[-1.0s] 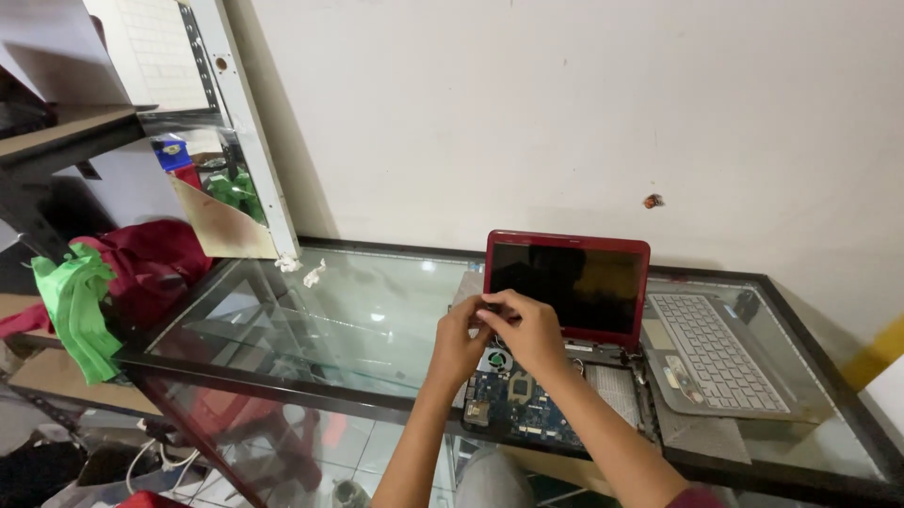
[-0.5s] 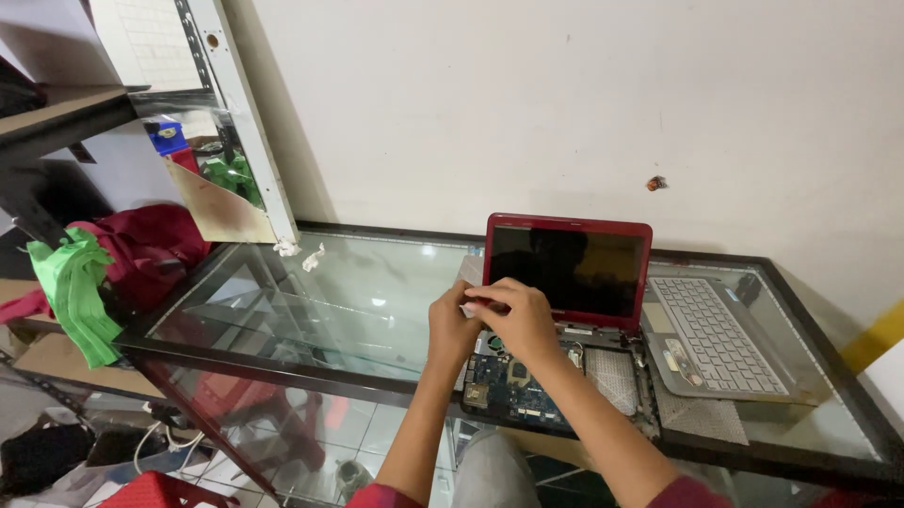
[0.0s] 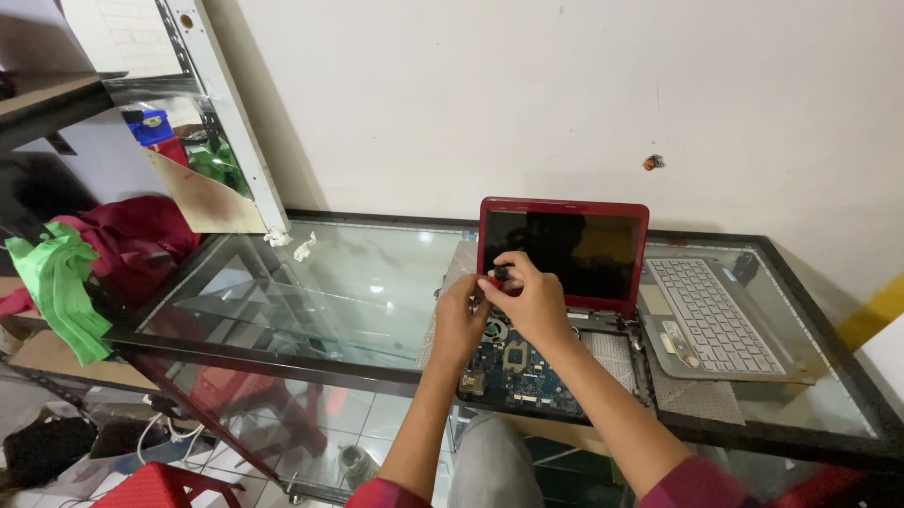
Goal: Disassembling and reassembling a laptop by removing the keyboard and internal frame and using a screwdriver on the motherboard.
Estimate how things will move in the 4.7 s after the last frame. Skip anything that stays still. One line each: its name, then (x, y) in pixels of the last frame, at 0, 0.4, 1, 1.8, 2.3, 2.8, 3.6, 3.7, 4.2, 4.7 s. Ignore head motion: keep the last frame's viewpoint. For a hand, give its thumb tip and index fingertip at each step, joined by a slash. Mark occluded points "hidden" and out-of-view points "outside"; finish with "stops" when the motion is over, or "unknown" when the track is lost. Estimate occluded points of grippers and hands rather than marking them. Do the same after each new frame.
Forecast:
small dark-handled screwdriver: (497, 277) (493, 282) (492, 281) (488, 300) (494, 284) (498, 287) (506, 289) (508, 286) (492, 289) (487, 292)
right hand: (483, 283)/(493, 264) (484, 282)/(478, 264) (485, 284)/(479, 271) (473, 297)/(469, 284) (483, 290)/(483, 277) (487, 287)/(488, 282) (495, 287)/(495, 280) (496, 284)/(505, 267) (480, 290)/(485, 274) (484, 295)/(477, 278)

